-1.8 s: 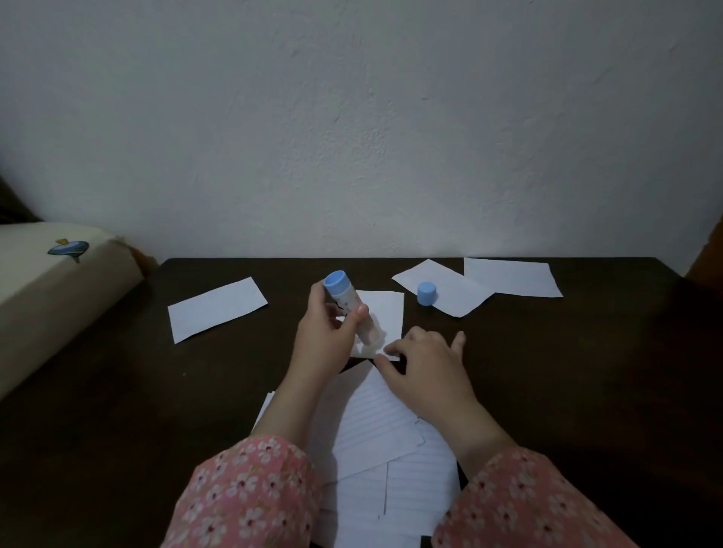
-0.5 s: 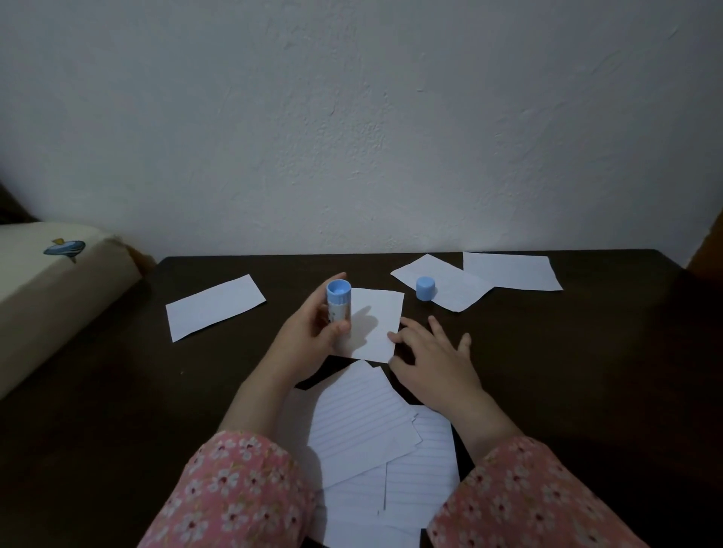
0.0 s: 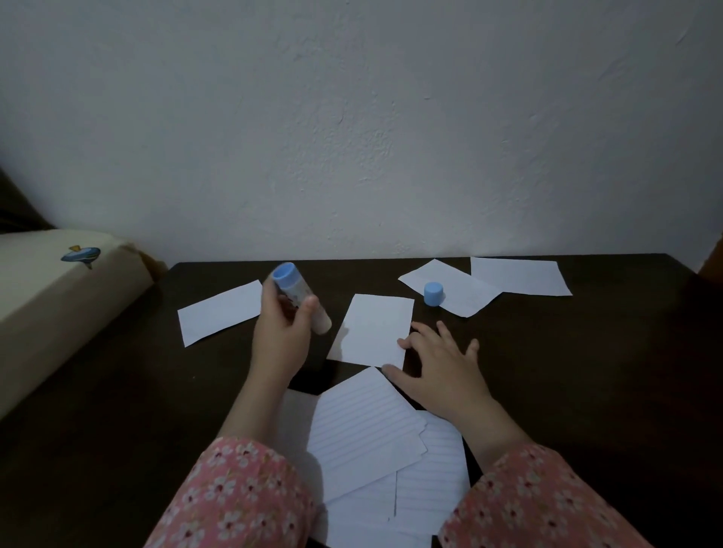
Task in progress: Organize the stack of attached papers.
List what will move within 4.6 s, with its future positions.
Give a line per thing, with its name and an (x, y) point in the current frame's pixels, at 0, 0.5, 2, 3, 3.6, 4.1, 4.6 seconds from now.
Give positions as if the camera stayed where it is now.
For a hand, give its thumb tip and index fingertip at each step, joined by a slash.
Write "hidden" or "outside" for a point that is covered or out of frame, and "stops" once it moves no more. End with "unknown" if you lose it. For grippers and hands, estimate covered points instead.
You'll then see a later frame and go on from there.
glue stick with blue base: (302, 298) (313, 292) (379, 326) (386, 325) (338, 306) (309, 300) (289, 304)
left hand: (312, 297)/(284, 267) (322, 288)/(291, 264) (385, 331)/(384, 284) (387, 330)/(385, 282) (341, 313)/(331, 268) (315, 305)/(292, 268) (296, 296)/(259, 291)
right hand: (386, 359)/(397, 336) (397, 338)/(398, 312) (391, 362)/(399, 346) (383, 350)/(399, 349) (393, 357)/(399, 346) (393, 357)/(399, 346) (389, 356)/(401, 337)

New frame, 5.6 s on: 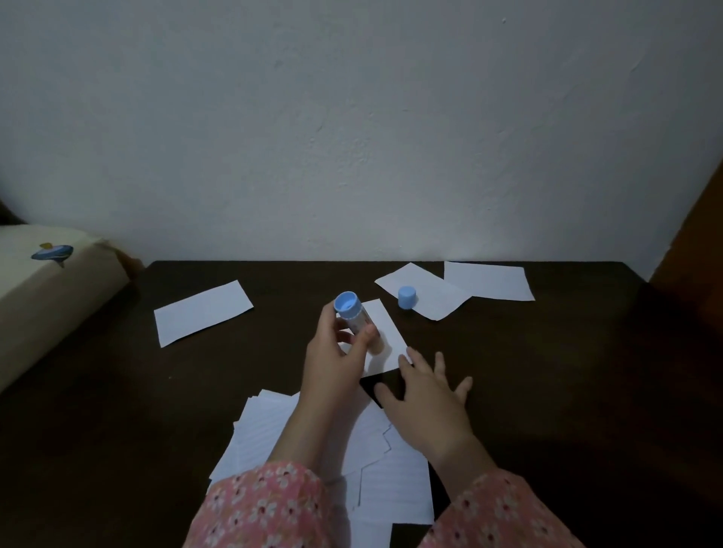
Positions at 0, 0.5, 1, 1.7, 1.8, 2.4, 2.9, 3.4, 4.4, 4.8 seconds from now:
glue stick with blue base: (359, 322) (356, 322) (373, 336) (377, 337) (376, 336) (331, 330) (261, 310) (283, 307) (267, 318) (267, 318)
blue glue cap: (407, 297) (407, 297) (407, 297) (407, 297) (407, 297) (407, 297) (407, 297) (407, 297) (407, 297) (408, 317)
white paper slip: (376, 337) (372, 336) (358, 333) (358, 334) (358, 334) (365, 338) (360, 338) (360, 344) (352, 349) (361, 344)
white paper slip: (424, 292) (424, 292) (424, 292) (424, 292) (424, 292) (424, 292) (424, 292) (424, 292) (424, 292) (424, 308)
left hand: (374, 326)/(349, 298) (369, 327)/(354, 298) (379, 340)/(376, 296) (381, 342)/(382, 295) (376, 342)/(380, 293) (334, 338)/(329, 289) (259, 308)/(227, 293) (289, 313)/(284, 315) (328, 324)/(314, 303) (361, 345)/(343, 328)
right hand: (378, 376)/(399, 345) (398, 356)/(397, 328) (384, 364)/(387, 343) (385, 362)/(388, 346) (386, 362)/(388, 346) (387, 363)/(388, 344) (387, 362)/(388, 344) (391, 353)/(394, 333) (411, 332)/(417, 307) (416, 329)/(424, 314)

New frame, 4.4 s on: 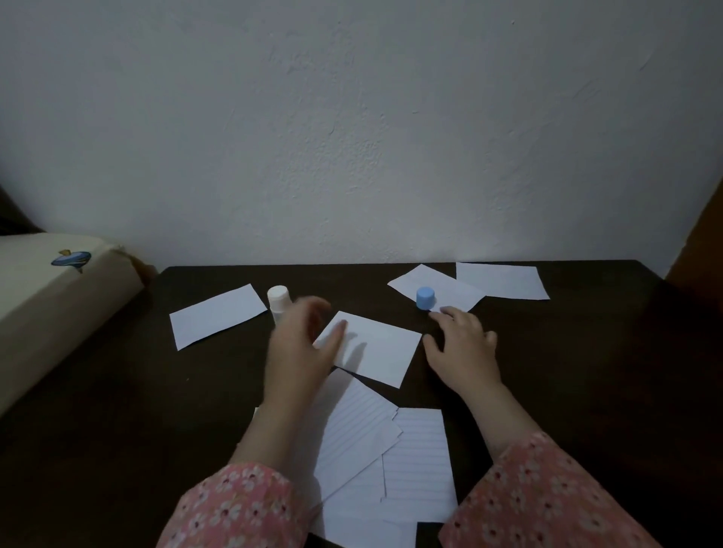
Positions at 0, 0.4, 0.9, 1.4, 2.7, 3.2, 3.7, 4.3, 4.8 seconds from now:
blue glue cap: (425, 298) (424, 317) (426, 320) stops
white paper slip: (369, 348) (377, 344) (378, 349) (375, 347) (375, 373) hidden hidden hidden hidden
white paper slip: (437, 290) (439, 308) (443, 310) (418, 258) (373, 343) stops
left hand: (345, 323)/(331, 302) (376, 345)/(357, 329) (367, 352)/(349, 334) (361, 347)/(345, 335) (344, 336)/(326, 313) (344, 344)/(321, 326) (372, 339)/(376, 315) (365, 339)/(337, 318) (366, 343)/(361, 320)
right hand: (427, 331)/(432, 306) (432, 328)/(438, 314) (457, 323)/(479, 314) (447, 285)/(448, 269) (413, 328)/(417, 314) (413, 335)/(420, 318) (374, 337)/(365, 316) (378, 341)/(386, 314) (374, 344)/(376, 315)

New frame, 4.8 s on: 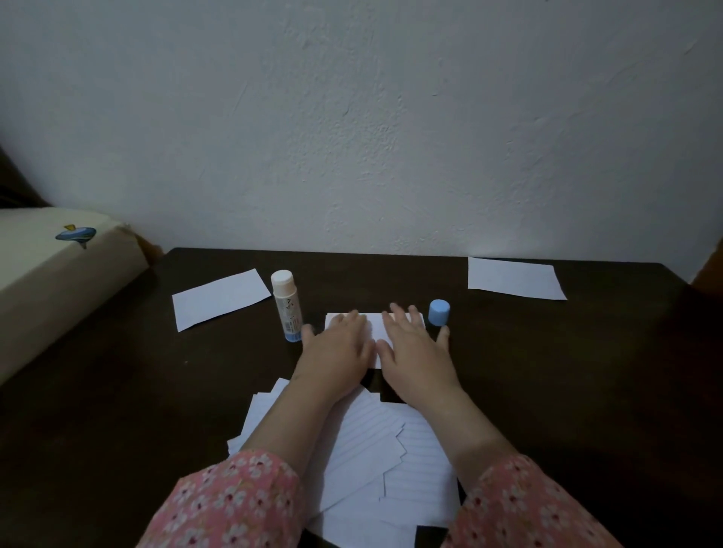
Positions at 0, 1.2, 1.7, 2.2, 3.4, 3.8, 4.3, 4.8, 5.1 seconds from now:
glue stick with blue base: (288, 306) (288, 306) (278, 305) (272, 364) (286, 375) (235, 329) (198, 278) (243, 287) (273, 301)
white paper slip: (375, 339) (370, 341) (366, 343) (374, 323) (372, 383) (378, 415) stops
white paper slip: (220, 298) (220, 298) (220, 298) (220, 298) (220, 298) (220, 298) (226, 293) (266, 301) (298, 315)
stack of lined papers: (358, 458) (358, 458) (358, 458) (344, 452) (360, 415) (351, 435) stops
left hand: (371, 334)/(367, 310) (309, 327)/(281, 324) (297, 318)/(295, 310) (289, 431)/(284, 380) (317, 428)/(298, 383) (268, 341)/(245, 337) (222, 294)/(189, 292) (259, 310)/(230, 297) (291, 323)/(264, 304)
right hand: (380, 336)/(383, 307) (399, 326)/(404, 313) (389, 337)/(409, 304) (399, 319)/(408, 289) (368, 475)/(371, 379) (325, 367)/(325, 336) (251, 309)/(254, 284) (298, 323)/(291, 302) (318, 352)/(318, 325)

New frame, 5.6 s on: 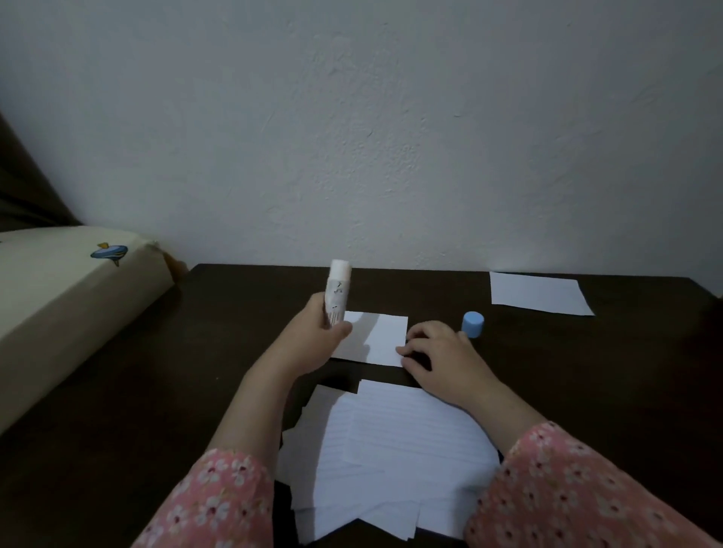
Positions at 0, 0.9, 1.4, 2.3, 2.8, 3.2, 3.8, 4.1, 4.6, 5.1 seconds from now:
glue stick with blue base: (337, 294) (380, 322) (395, 330) (329, 326) (297, 314) (351, 289) (389, 291) (359, 290) (327, 292) (301, 300)
left hand: (352, 320)/(336, 289) (390, 332)/(381, 293) (398, 343)/(399, 301) (336, 338)/(333, 297) (306, 318)/(286, 289) (360, 295)/(338, 269) (394, 304)/(391, 283) (366, 302)/(361, 278) (333, 302)/(323, 276) (313, 299)/(283, 289)
right hand: (399, 355)/(393, 346) (408, 357)/(398, 331) (406, 357)/(399, 335) (411, 358)/(396, 332) (409, 356)/(396, 332) (404, 348)/(397, 320) (405, 348)/(397, 323) (405, 348)/(397, 323) (406, 349)/(398, 324) (394, 343)/(400, 334)

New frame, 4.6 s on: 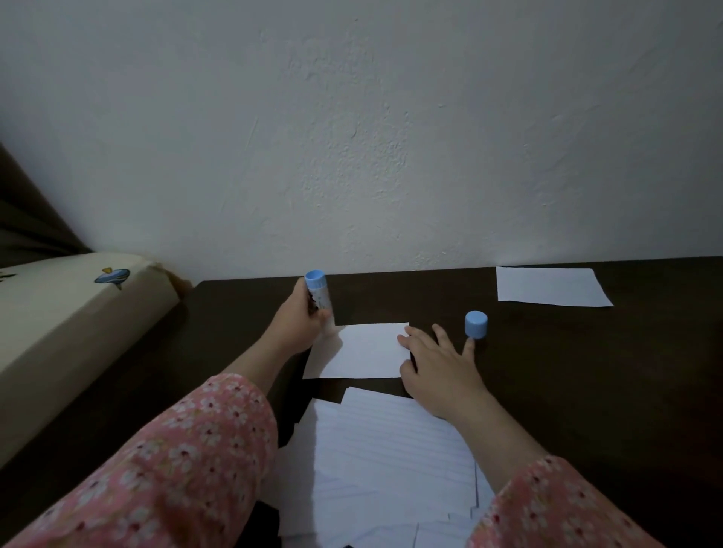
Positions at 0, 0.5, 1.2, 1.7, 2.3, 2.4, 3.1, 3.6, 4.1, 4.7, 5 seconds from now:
glue stick with blue base: (321, 301) (291, 311) (316, 320) (362, 331) (365, 338) (355, 335) (267, 322) (359, 271) (399, 284) (358, 284) (326, 272)
white paper slip: (360, 350) (365, 346) (366, 339) (376, 344) (377, 344) (376, 343) (365, 343) (370, 351) (380, 356) (370, 351) (370, 351)
left hand: (327, 310)/(317, 285) (302, 309)/(273, 300) (333, 324)/(310, 301) (372, 338)/(363, 305) (369, 351)/(369, 308) (361, 347)/(359, 303) (281, 323)/(256, 319) (370, 272)/(350, 253) (407, 295)/(397, 277) (366, 295)/(357, 271) (339, 275)/(317, 259)
right hand: (405, 355)/(397, 329) (390, 350)/(398, 340) (390, 348)/(383, 325) (392, 368)/(381, 352) (387, 373)/(381, 356) (387, 373)/(381, 356) (386, 371)/(382, 351) (394, 344)/(403, 308) (394, 348)/(403, 321) stops

